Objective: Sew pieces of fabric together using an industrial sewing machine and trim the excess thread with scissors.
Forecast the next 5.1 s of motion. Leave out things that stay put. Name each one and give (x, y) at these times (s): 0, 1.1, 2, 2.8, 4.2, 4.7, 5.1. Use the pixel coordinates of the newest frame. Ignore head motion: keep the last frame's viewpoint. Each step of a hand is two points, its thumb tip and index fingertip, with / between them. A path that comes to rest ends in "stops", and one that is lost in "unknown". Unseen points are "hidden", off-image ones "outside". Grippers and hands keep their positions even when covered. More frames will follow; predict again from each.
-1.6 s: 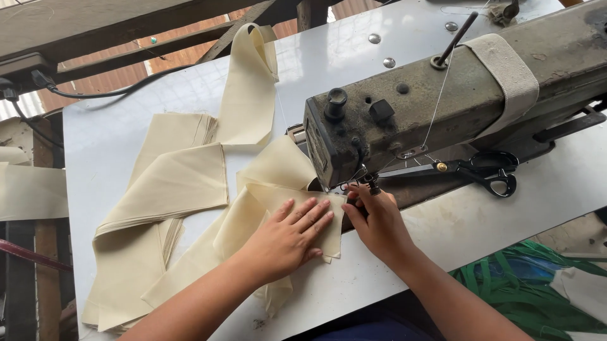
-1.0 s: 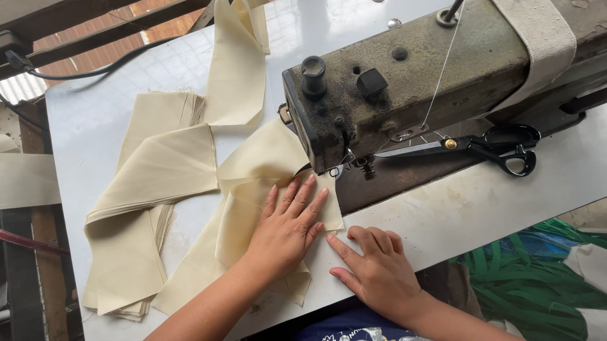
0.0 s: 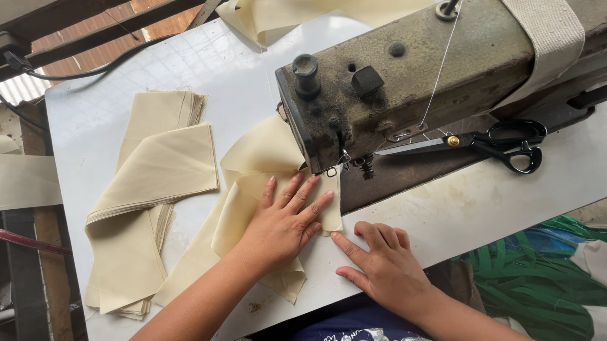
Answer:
cream fabric piece with folded end: (258, 210) (269, 211) (266, 213) (267, 222) (263, 225) (259, 226) (266, 221)
left hand: (320, 225)/(331, 193) (326, 229)/(334, 194) (322, 237)/(336, 201) (312, 205)/(320, 171) (257, 197)/(262, 200) (255, 221)/(258, 219) (246, 199)/(254, 196)
right hand: (339, 271)/(335, 236) (343, 239)/(344, 201) (348, 208)/(342, 184) (339, 195)/(339, 194) (288, 215)/(269, 197) (277, 203)/(261, 191) (318, 259)/(307, 230)

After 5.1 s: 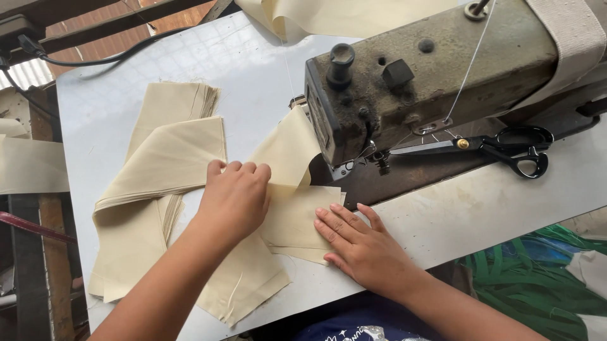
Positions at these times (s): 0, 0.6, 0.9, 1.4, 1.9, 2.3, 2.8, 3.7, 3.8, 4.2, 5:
cream fabric piece with folded end: (275, 213) (272, 209) (273, 209) (274, 208) (274, 206) (272, 206) (277, 212) (277, 212) (275, 212) (277, 207) (276, 195)
black tailor's scissors: (481, 145) (481, 145) (481, 145) (481, 145) (481, 145) (481, 145) (481, 145) (481, 145) (481, 145) (481, 145) (486, 169)
left hand: (256, 191)/(264, 189) (326, 213)/(321, 176) (333, 227)/(334, 187) (326, 227)/(344, 205) (331, 236)/(345, 202) (326, 224)/(340, 197) (333, 220)/(339, 191) (336, 224)/(334, 187) (334, 219)/(334, 185) (330, 222)/(334, 189) (313, 254)/(341, 229)
right hand: (326, 254)/(316, 224) (332, 276)/(324, 245) (342, 275)/(332, 246) (348, 269)/(338, 244) (370, 250)/(362, 238) (381, 211)/(364, 207) (365, 230)/(352, 215) (354, 203)/(349, 188) (353, 203)/(347, 192) (376, 239)/(365, 224) (508, 211)/(504, 179)

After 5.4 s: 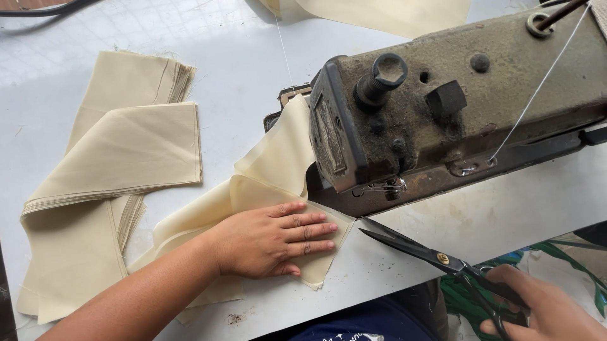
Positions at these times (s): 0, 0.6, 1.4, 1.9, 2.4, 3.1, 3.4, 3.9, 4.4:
cream fabric piece with folded end: (266, 201) (265, 201) (265, 203) (265, 202) (265, 202) (265, 202) (265, 202) (262, 208) (268, 215)
black tailor's scissors: (459, 268) (454, 266) (452, 266) (436, 267) (435, 263) (426, 254) (423, 248) (461, 183) (467, 174)
right hand: (473, 313)/(483, 280) (473, 319)/(485, 276) (484, 320)/(488, 281) (447, 319)/(460, 287) (453, 311)/(460, 285) (445, 304)/(454, 273) (447, 297)/(451, 269) (491, 227)/(489, 193) (355, 286)/(357, 260)

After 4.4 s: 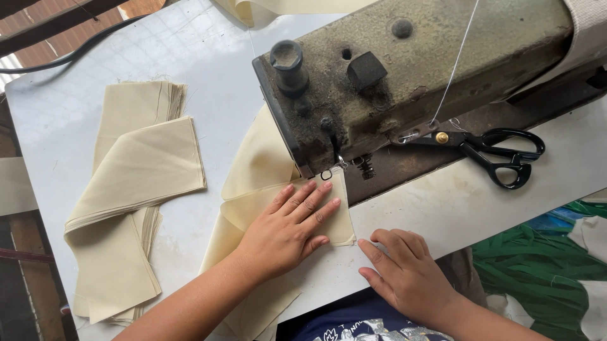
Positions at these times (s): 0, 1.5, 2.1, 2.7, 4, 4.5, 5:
left hand: (328, 240)/(337, 201) (330, 243)/(337, 200) (330, 242)/(336, 200) (329, 242)/(336, 200) (332, 239)/(331, 191) (330, 239)/(329, 190) (331, 238)/(326, 187)
right hand: (361, 270)/(360, 245) (355, 273)/(353, 245) (345, 275)/(347, 245) (355, 264)/(359, 233) (370, 173)/(358, 162) (363, 164)/(353, 162) (352, 173)/(345, 163)

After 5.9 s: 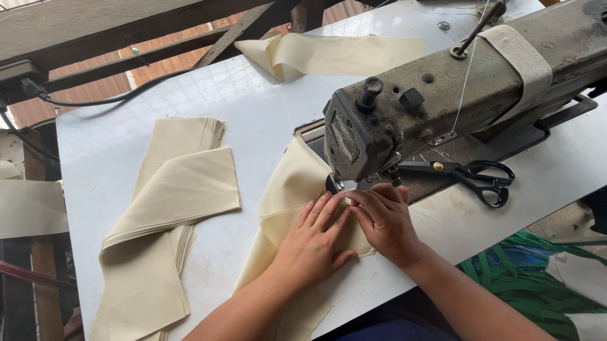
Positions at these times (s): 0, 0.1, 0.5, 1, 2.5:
left hand: (357, 254)/(349, 206) (356, 255)/(348, 205) (356, 255)/(349, 205) (346, 237)/(339, 196) (353, 244)/(360, 209)
right hand: (355, 203)/(348, 193) (356, 205)/(347, 195) (356, 207)/(349, 197) (357, 208)/(356, 209) (372, 279)/(371, 245)

